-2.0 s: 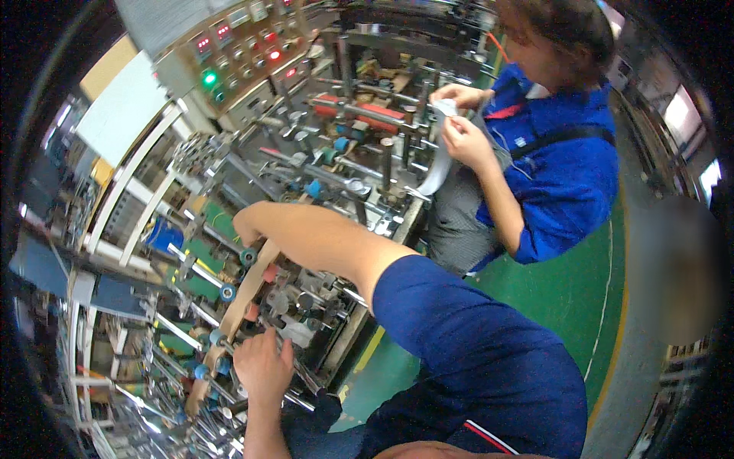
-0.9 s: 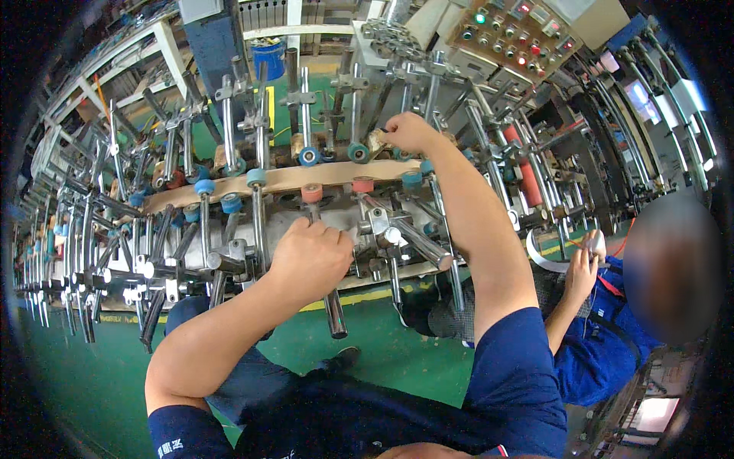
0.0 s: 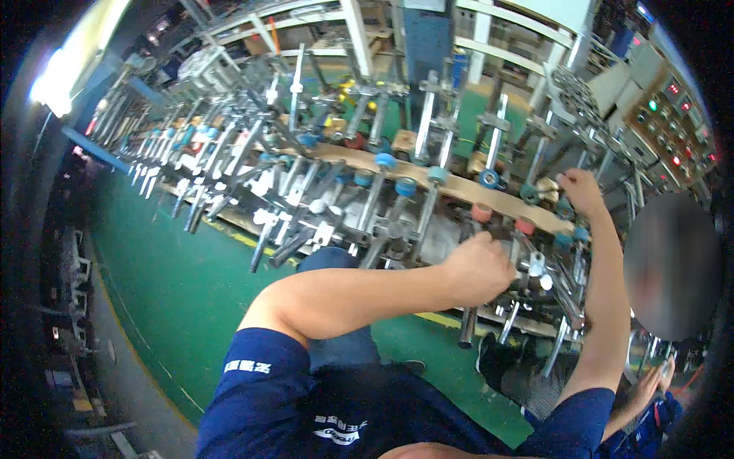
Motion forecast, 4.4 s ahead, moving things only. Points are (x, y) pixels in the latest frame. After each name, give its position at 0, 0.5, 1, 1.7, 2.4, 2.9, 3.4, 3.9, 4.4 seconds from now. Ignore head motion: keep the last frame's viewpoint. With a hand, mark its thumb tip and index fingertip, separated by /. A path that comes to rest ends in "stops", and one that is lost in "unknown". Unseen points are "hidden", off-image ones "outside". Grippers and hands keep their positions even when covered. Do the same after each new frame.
left hand: (492, 283)/(491, 275) (615, 292)/(604, 235) (619, 324)/(613, 299) (492, 280)/(494, 257) (498, 280)/(499, 259) (498, 279)/(498, 257) (489, 267)/(498, 244) stops
right hand: (557, 176)/(565, 184) (562, 169)/(572, 179) (562, 173)/(570, 183) (555, 170)/(562, 179) (557, 171)/(561, 181) (550, 174)/(553, 180) (545, 166)/(549, 174) (534, 175)/(543, 179) (536, 178)/(542, 180)

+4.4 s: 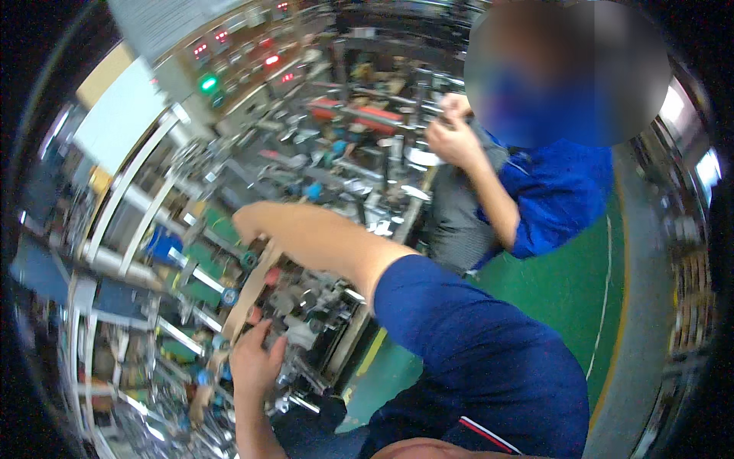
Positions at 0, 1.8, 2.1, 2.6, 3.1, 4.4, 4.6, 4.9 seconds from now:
right hand: (251, 238)/(257, 229) (270, 229)/(273, 221) (264, 236)/(267, 226) (260, 240)/(264, 229) (261, 239)/(264, 231) (246, 236)/(256, 228) (247, 244)/(252, 234) (243, 242)/(253, 235)

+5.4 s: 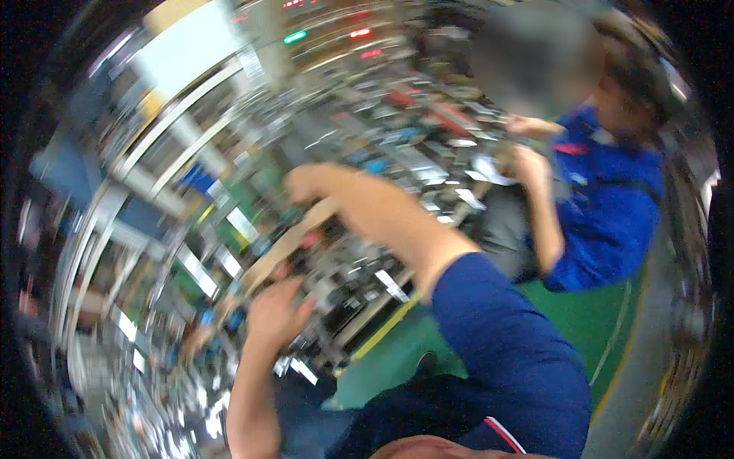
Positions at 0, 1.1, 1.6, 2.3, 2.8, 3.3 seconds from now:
small dark hex key: hidden (314, 208) (295, 198) hidden hidden hidden

